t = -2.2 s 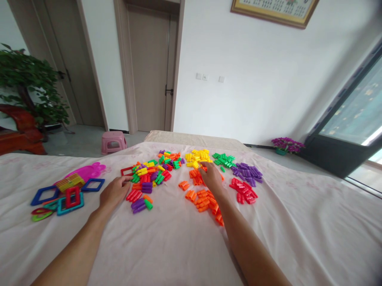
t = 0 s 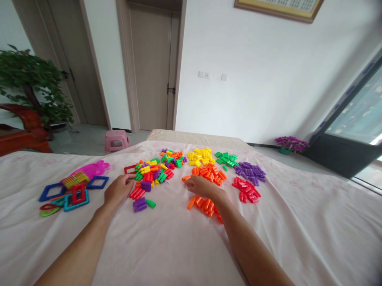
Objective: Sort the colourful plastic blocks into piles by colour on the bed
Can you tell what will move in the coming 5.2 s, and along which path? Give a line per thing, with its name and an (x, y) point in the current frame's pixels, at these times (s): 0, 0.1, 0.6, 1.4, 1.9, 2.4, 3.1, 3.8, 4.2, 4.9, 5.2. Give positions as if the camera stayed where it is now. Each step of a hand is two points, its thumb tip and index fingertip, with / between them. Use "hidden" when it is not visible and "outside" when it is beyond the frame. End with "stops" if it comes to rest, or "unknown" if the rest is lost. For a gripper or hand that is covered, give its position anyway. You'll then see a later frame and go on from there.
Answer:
green bullet-shaped block: (151, 204) (151, 204) (150, 204) (230, 160) hidden hidden hidden hidden hidden hidden hidden
red plastic block: (169, 174) (169, 174) (169, 174) (169, 174) (169, 174) (169, 174) (169, 174) (177, 172) (195, 166) (239, 186) (239, 187)
pile of red blocks: (247, 190) (247, 190) (247, 190) (247, 190) (247, 190) (247, 190) (247, 190) (247, 190) (247, 190) (247, 190) (254, 194)
left hand: (132, 181)/(135, 177) (132, 181)/(135, 177) (132, 181)/(135, 177) (132, 180)/(135, 178) (131, 178)/(133, 176) (133, 180)/(135, 174) (154, 194)/(148, 174) (138, 177)/(138, 174) (140, 178)/(139, 174) (141, 179)/(142, 176) (141, 180)/(142, 176)
right hand: (191, 189)/(185, 188) (190, 185)/(183, 180) (151, 207)/(153, 203) (230, 162)/(228, 158) (179, 179)/(174, 177) (167, 179)/(166, 173) (211, 169)/(205, 164) (176, 175)/(177, 170) (195, 170)/(196, 165) (237, 185)/(237, 184) (241, 189)/(237, 181)

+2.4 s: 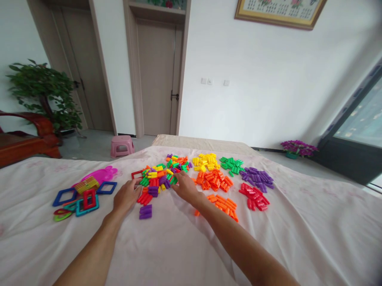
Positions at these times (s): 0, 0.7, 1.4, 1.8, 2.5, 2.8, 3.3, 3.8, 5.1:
red plastic block: (175, 180) (175, 180) (182, 178) (201, 172) (246, 192) (246, 194) hidden hidden hidden
purple plastic block: (153, 191) (153, 191) (153, 191) (153, 191) (153, 191) (153, 191) (153, 191) (172, 190) (248, 174)
pile of red blocks: (254, 197) (254, 197) (254, 197) (254, 197) (254, 197) (262, 201) stops
left hand: (140, 186)/(141, 180) (160, 200)/(154, 179) (145, 183)/(144, 179) (147, 183)/(146, 180) (148, 185)/(148, 182) stops
right hand: (173, 185)/(172, 179) (217, 174)/(211, 170) (182, 181)/(183, 176) (201, 176)/(202, 171) (244, 192)/(244, 190) (248, 196)/(244, 187) (186, 189)/(183, 183) (176, 192)/(175, 188) (251, 178)/(248, 170)

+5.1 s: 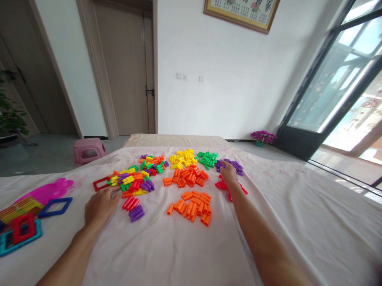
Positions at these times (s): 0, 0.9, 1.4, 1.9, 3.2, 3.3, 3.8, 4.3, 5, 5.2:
purple three-tube block: (136, 213) (136, 213) (136, 213) (136, 213) (137, 218) (137, 217) (171, 173) (208, 168) (232, 167) hidden
right hand: (224, 169)/(222, 162) (222, 169)/(220, 168) (227, 169)/(226, 170) (226, 169)/(225, 173) (135, 224)/(134, 215) (136, 225)/(134, 215) (170, 179)/(170, 171) (206, 168)/(207, 165) (226, 171)/(235, 164) (226, 172)/(232, 163)

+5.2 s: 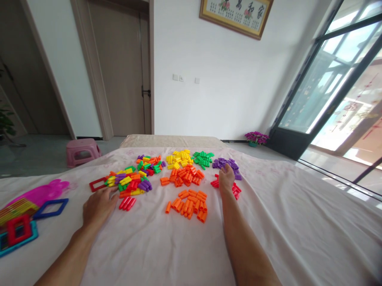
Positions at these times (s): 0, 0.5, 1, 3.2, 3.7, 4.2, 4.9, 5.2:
yellow plastic block: (137, 192) (137, 192) (145, 189) hidden hidden hidden hidden hidden
purple plastic block: (146, 185) (146, 185) (146, 185) (146, 185) (146, 185) (146, 185) (144, 180) (153, 172)
left hand: (116, 192)/(116, 188) (115, 192)/(117, 189) (133, 193)/(132, 192) (119, 189)/(123, 190) stops
right hand: (221, 171)/(226, 163) (175, 178)/(168, 176) (149, 201)/(141, 194) unknown

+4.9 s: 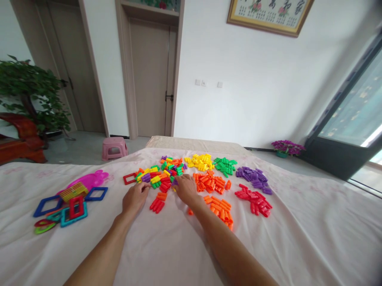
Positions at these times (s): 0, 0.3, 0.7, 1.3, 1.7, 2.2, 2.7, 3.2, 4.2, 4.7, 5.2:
purple plastic block: (175, 182) (183, 175) (242, 172) hidden hidden hidden hidden hidden hidden hidden hidden
small purple block: hidden (178, 185) (178, 185) (178, 185) (177, 184) (241, 173) hidden hidden hidden hidden hidden
green plastic block: hidden (173, 180) (173, 180) (173, 180) (173, 180) (173, 180) (173, 180) (173, 180) (172, 179) (178, 174) (226, 170)
right hand: (174, 185)/(173, 179) (181, 179)/(182, 171) (242, 173)/(245, 168) (183, 186)/(180, 183) (177, 188)/(175, 181) (239, 177)/(240, 169) (204, 184)/(199, 181) (173, 190)/(172, 190) (176, 185)/(171, 180) (181, 178)/(179, 172) (228, 169)/(225, 161)

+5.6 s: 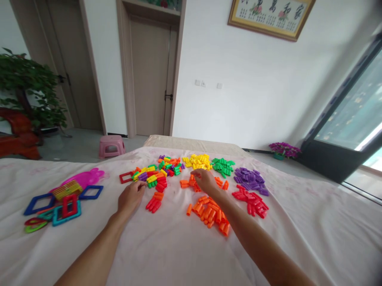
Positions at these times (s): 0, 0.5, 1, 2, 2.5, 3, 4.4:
red plastic block: (161, 187) (160, 186) (217, 181) (241, 196) hidden hidden hidden
pile of red blocks: (251, 201) (251, 201) (251, 201) (262, 203) (261, 201) stops
right hand: (197, 177)/(190, 173) (159, 189)/(161, 185) (215, 183)/(214, 178) (233, 196)/(235, 193) unknown

